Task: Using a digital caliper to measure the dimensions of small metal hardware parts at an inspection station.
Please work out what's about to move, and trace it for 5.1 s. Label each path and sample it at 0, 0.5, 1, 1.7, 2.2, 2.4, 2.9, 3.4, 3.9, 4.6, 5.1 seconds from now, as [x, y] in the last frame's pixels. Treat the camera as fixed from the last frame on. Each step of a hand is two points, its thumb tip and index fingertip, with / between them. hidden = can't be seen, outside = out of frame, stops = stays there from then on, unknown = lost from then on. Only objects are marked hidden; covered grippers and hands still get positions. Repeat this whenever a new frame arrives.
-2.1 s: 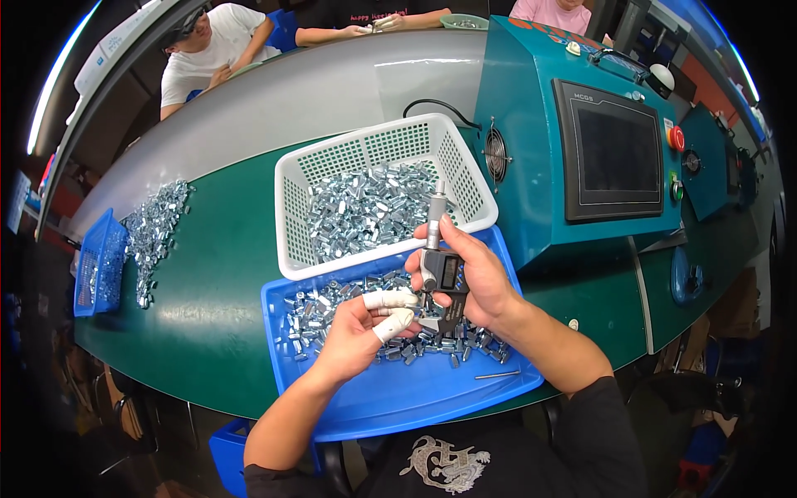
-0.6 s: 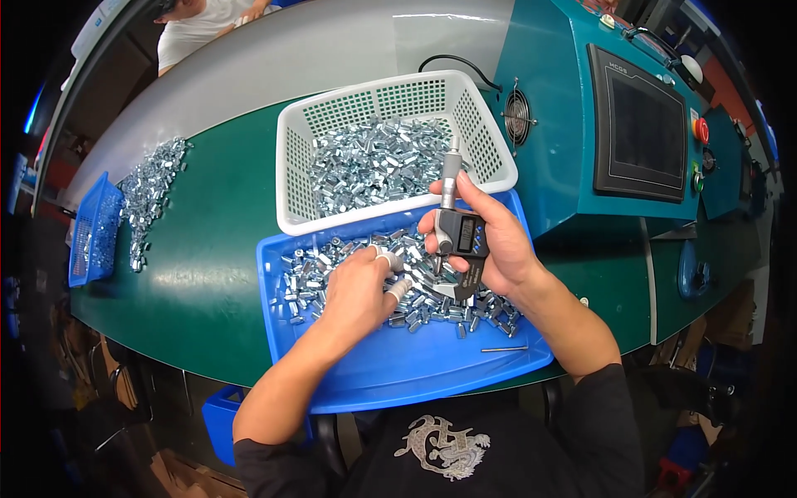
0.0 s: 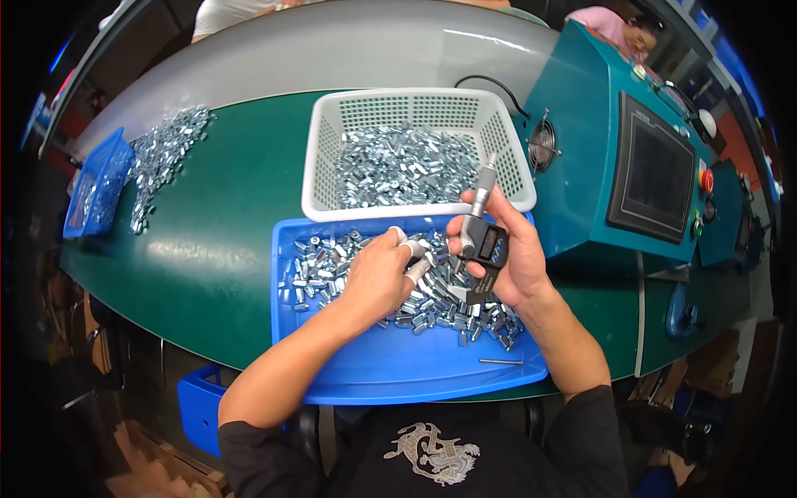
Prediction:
digital micrometer: [482, 242] [470, 207] [460, 214] [449, 224] [448, 224] [449, 223] [449, 223] [450, 224] [447, 225] [443, 225] [451, 221]
small silver metal part: hidden [412, 226] [422, 242] [424, 265] [426, 267] [426, 266] [425, 266] [426, 267] [423, 269] [420, 271] hidden
left hand: [420, 267]/[418, 254] [413, 233]/[411, 225] [412, 249]/[418, 233] [413, 266]/[422, 252] [414, 270]/[422, 251] [413, 266]/[419, 250] [413, 265]/[419, 251] [413, 267]/[418, 252] [411, 272]/[417, 254] [404, 276]/[409, 259] [377, 219]/[364, 184]
right hand: [502, 188]/[466, 197] [496, 147]/[456, 159] [489, 156]/[446, 168] [473, 169]/[427, 177] [464, 170]/[437, 185] [466, 168]/[438, 183] [470, 167]/[430, 178] [473, 167]/[428, 179] [467, 167]/[434, 189] [457, 172]/[423, 190] [473, 168]/[438, 178]

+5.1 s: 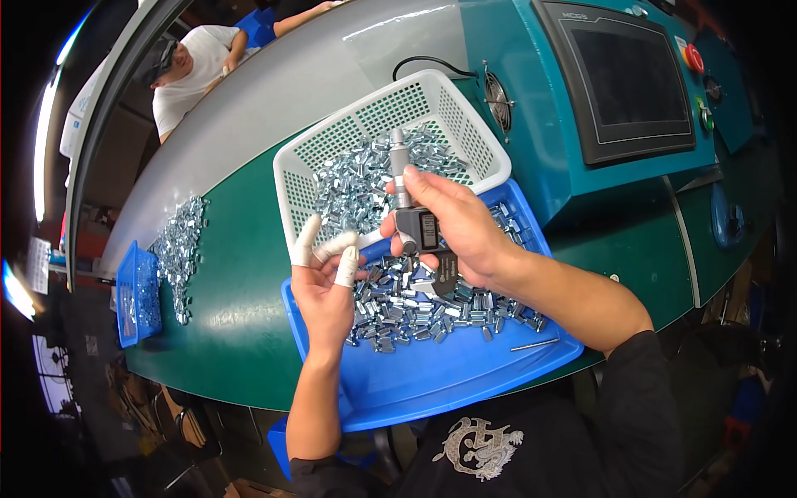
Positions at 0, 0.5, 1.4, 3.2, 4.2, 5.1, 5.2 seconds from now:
digital micrometer: [416, 230] [422, 232] [423, 230] hidden [434, 226] stops
left hand: [353, 253]/[330, 225] [397, 286]/[382, 272] [392, 275]/[398, 255] [401, 283]/[405, 260] [419, 294]/[406, 275] [415, 289]/[409, 292] [415, 287]/[409, 287]

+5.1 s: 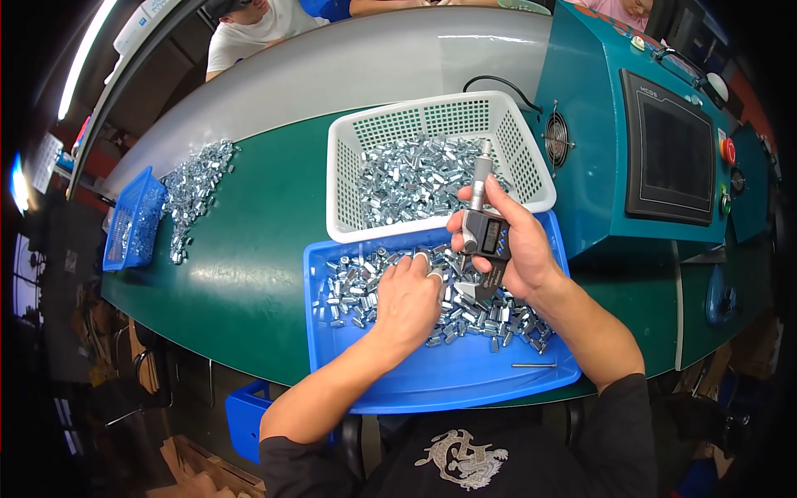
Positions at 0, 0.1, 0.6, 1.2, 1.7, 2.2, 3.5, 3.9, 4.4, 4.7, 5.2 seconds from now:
digital micrometer: [484, 234] [484, 235] [483, 235] [480, 235] [479, 234] [478, 233] [468, 238] [480, 233] stops
small silver metal part: hidden hidden [448, 262] [457, 275] [456, 274] [454, 275] [438, 270] [457, 274] stops
left hand: [437, 288]/[430, 289] [437, 286]/[431, 284] [443, 273]/[442, 256] [446, 276]/[452, 263] [447, 277]/[453, 261] [443, 279]/[446, 264] [432, 277]/[431, 264] [446, 277]/[452, 261] [449, 279]/[452, 261] [449, 280]/[454, 262] [447, 282]/[448, 266]

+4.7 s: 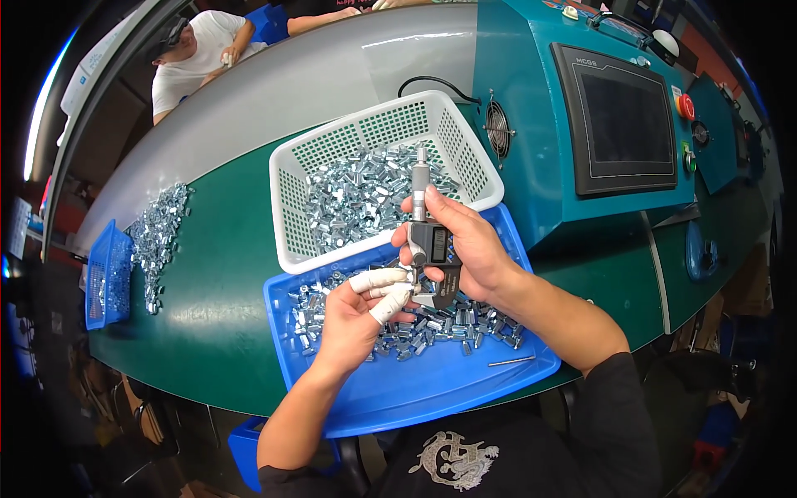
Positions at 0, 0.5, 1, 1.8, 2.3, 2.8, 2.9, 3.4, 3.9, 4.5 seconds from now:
left hand: [404, 293]/[407, 273] [404, 294]/[403, 277] [403, 311]/[397, 298] [419, 310]/[405, 296] [405, 288]/[406, 269] [403, 291]/[406, 272] [405, 290]/[408, 270] [405, 292]/[410, 271] [403, 290]/[406, 271] [353, 249]/[342, 226]

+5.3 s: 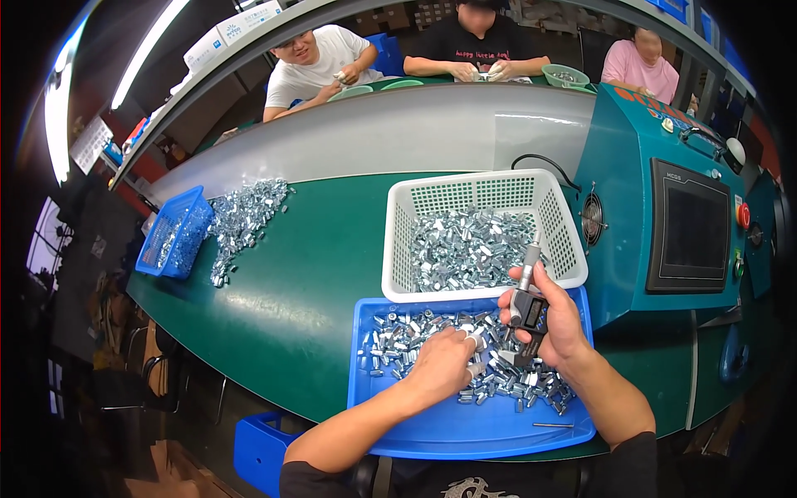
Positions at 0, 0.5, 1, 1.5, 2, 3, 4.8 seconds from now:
small silver metal part: hidden [486, 323] [502, 336] [506, 335] stops
left hand: [478, 364]/[473, 350] [478, 330]/[487, 318] [492, 340]/[499, 331] [498, 338]/[505, 330] stops

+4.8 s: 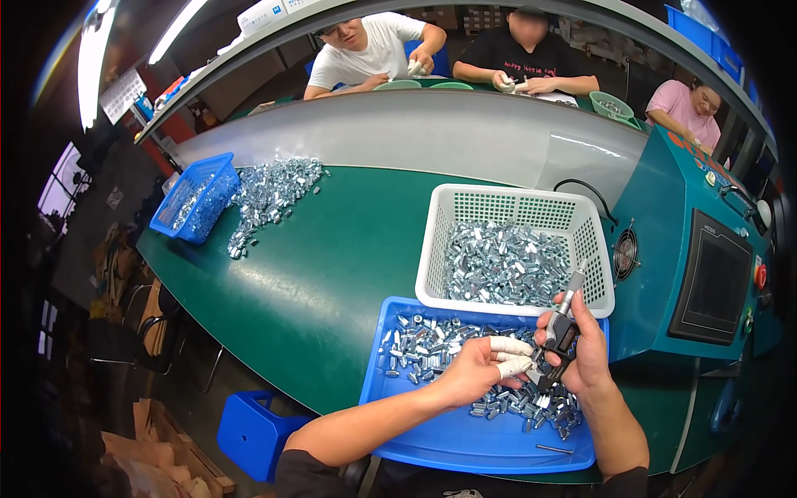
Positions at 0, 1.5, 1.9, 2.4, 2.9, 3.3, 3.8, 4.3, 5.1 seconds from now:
left hand: [525, 361]/[534, 352] [496, 388]/[496, 372] [495, 390]/[499, 377] [521, 367]/[521, 356] [523, 362]/[531, 349] stops

